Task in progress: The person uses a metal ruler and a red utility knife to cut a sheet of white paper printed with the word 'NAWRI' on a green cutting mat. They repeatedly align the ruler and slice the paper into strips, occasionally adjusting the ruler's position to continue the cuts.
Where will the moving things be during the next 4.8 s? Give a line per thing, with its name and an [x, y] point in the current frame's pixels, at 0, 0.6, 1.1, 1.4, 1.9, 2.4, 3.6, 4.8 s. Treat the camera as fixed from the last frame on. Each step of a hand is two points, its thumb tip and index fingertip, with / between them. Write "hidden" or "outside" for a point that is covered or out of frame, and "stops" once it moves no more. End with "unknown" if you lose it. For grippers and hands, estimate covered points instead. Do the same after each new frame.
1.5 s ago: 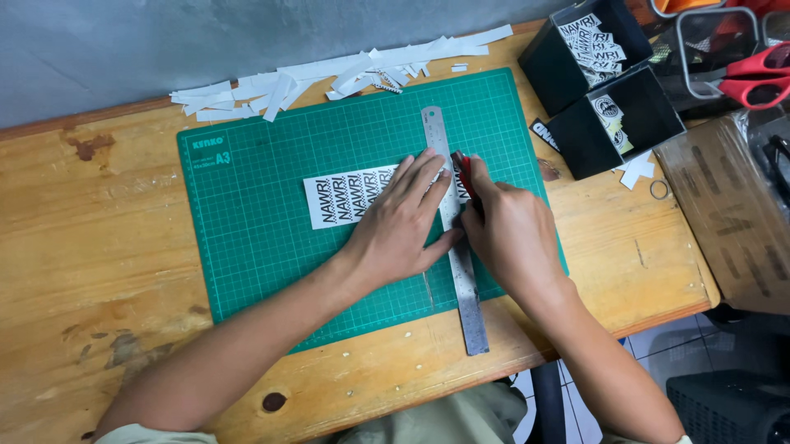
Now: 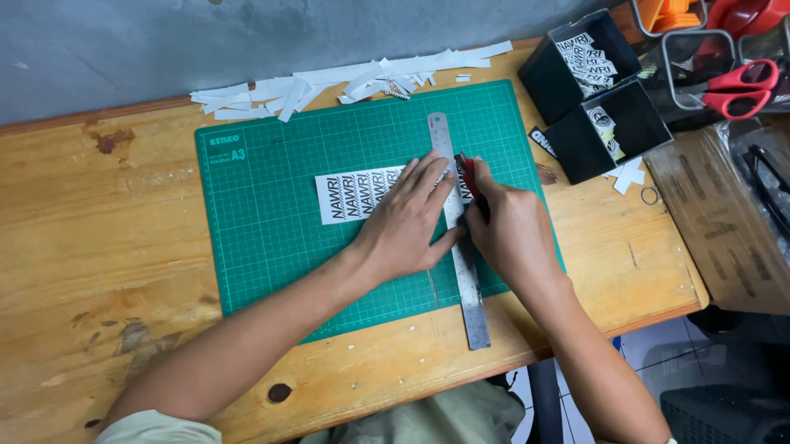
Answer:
metal ruler: [458, 231] [457, 230] [458, 232] [460, 240] [471, 242] [471, 242] [461, 249] [467, 229]
red utility knife: [470, 183] [483, 233] [506, 210] [520, 211] [629, 125] [644, 91] [509, 163] [496, 175]
small NAWRI label: hidden [466, 180] [465, 177] [485, 167] [616, 70] [610, 51] hidden hidden
left hand: [461, 231]/[454, 176] [465, 230]/[454, 176] [459, 229]/[475, 182] [463, 230]/[494, 178] [545, 151]/[627, 78] [541, 123]/[610, 28] [466, 239]/[450, 174] [470, 223]/[460, 160]
right hand: [477, 209]/[475, 164] [491, 265]/[487, 218] [499, 226]/[499, 185] [509, 226]/[508, 183] [614, 144]/[632, 95] [630, 115]/[647, 65] [503, 182]/[510, 138] [492, 192]/[495, 151]

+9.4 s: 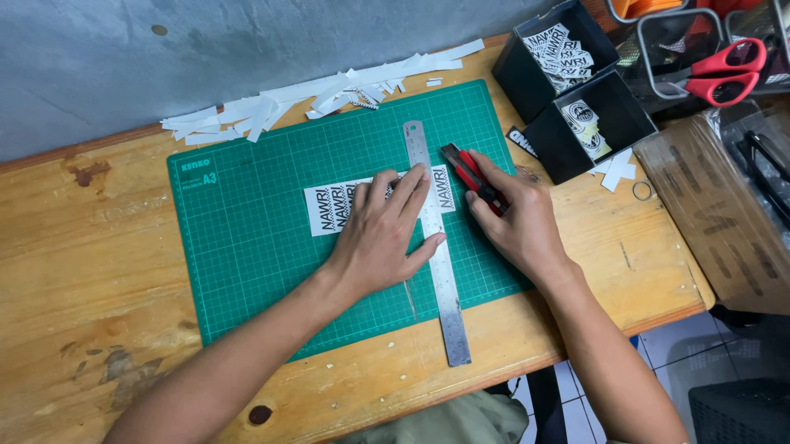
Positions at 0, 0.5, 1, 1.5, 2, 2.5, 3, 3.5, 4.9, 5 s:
red utility knife: [474, 179] [470, 185] [460, 189] [467, 188] [453, 190] [444, 190] [446, 218] [514, 257] [584, 189] [599, 166]
small NAWRI label: hidden hidden hidden hidden hidden hidden [439, 187] [439, 187] [549, 144] [564, 117]
left hand: [440, 235]/[428, 180] [441, 237]/[427, 181] [441, 237]/[427, 180] [441, 237]/[426, 180] [436, 238]/[427, 188] [435, 239]/[424, 190] [430, 239]/[426, 190] [433, 236]/[425, 187] [500, 198]/[569, 138] [508, 176]/[580, 110]
right hand: [474, 196]/[473, 154] [471, 202]/[467, 161] [473, 208]/[455, 169] [470, 207]/[462, 164] [454, 217]/[453, 170] [452, 218]/[450, 170] [456, 253]/[449, 197] [505, 282]/[512, 234] [570, 208]/[590, 164] [582, 183]/[604, 137]

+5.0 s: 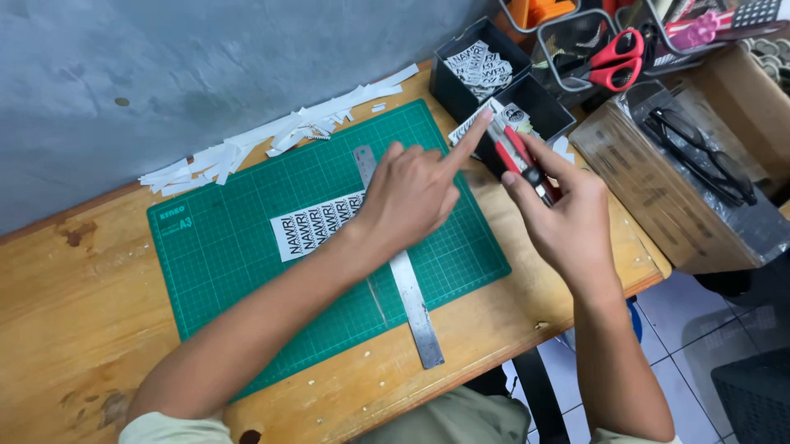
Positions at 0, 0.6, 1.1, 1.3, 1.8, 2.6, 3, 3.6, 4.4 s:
red utility knife: [518, 159] [512, 135] [417, 169] [416, 174] [411, 184] stops
small NAWRI label: [475, 122] [473, 63] hidden hidden hidden hidden hidden hidden hidden
left hand: [445, 180]/[487, 114] [382, 178]/[401, 132] [369, 233]/[365, 184] [398, 235]/[378, 172] [387, 247]/[369, 185] [386, 243]/[362, 182] [386, 246]/[366, 191] stops
right hand: [507, 176]/[518, 133] [507, 153]/[511, 109] [412, 184]/[410, 146] [409, 189]/[408, 154] [408, 195]/[405, 160] stops

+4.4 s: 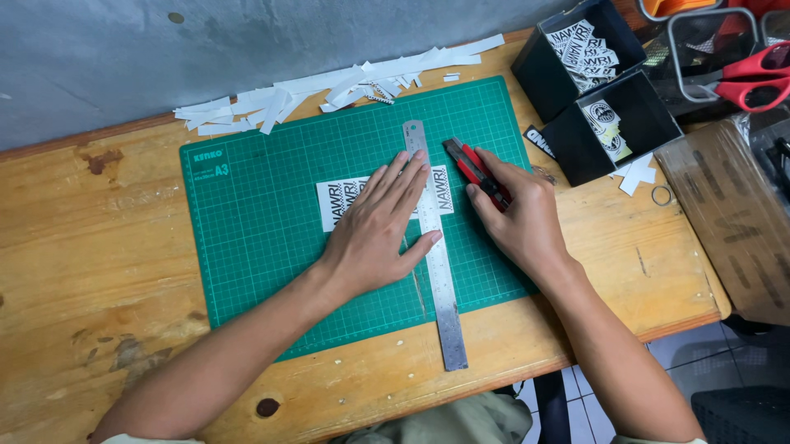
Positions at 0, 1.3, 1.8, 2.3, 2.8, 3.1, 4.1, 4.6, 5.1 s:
red utility knife: [476, 174] [479, 172] [482, 176] [453, 195] [444, 190] [448, 226] [494, 212] [601, 136] [619, 118]
small NAWRI label: hidden hidden hidden hidden hidden [439, 189] [454, 183] [573, 89] hidden
left hand: [441, 235]/[429, 169] [442, 237]/[430, 180] [442, 238]/[428, 182] [443, 244]/[428, 188] [439, 251]/[429, 191] [437, 250]/[427, 190] [435, 247]/[452, 181] [516, 186]/[573, 86] [454, 162]/[504, 99]
right hand: [471, 187]/[475, 149] [472, 187]/[476, 149] [477, 197]/[482, 152] [455, 218]/[452, 172] [453, 213]/[446, 167] [459, 264]/[452, 208] [481, 229]/[478, 178] [581, 154]/[602, 97] [612, 142]/[625, 85]

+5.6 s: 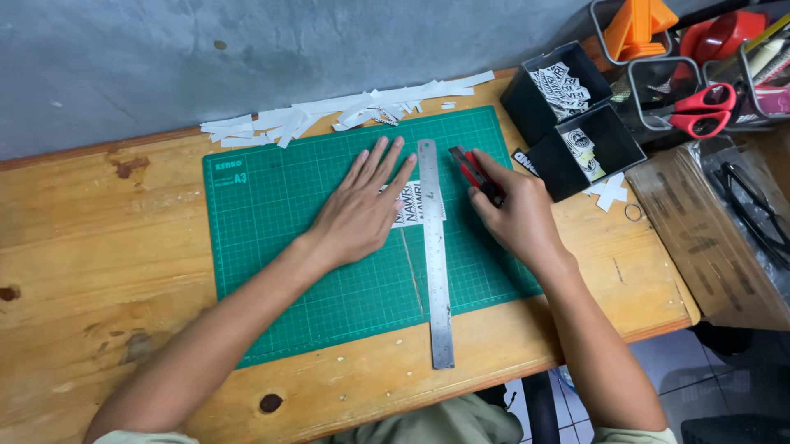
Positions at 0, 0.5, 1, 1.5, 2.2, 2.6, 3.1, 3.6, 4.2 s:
left hand: [397, 204]/[415, 158] [444, 234]/[441, 184] [440, 227]/[434, 177] [446, 244]/[437, 182] [449, 243]/[434, 181] [451, 243]/[436, 180] [450, 244]/[435, 181] [451, 243]/[434, 180] [448, 245]/[437, 194]

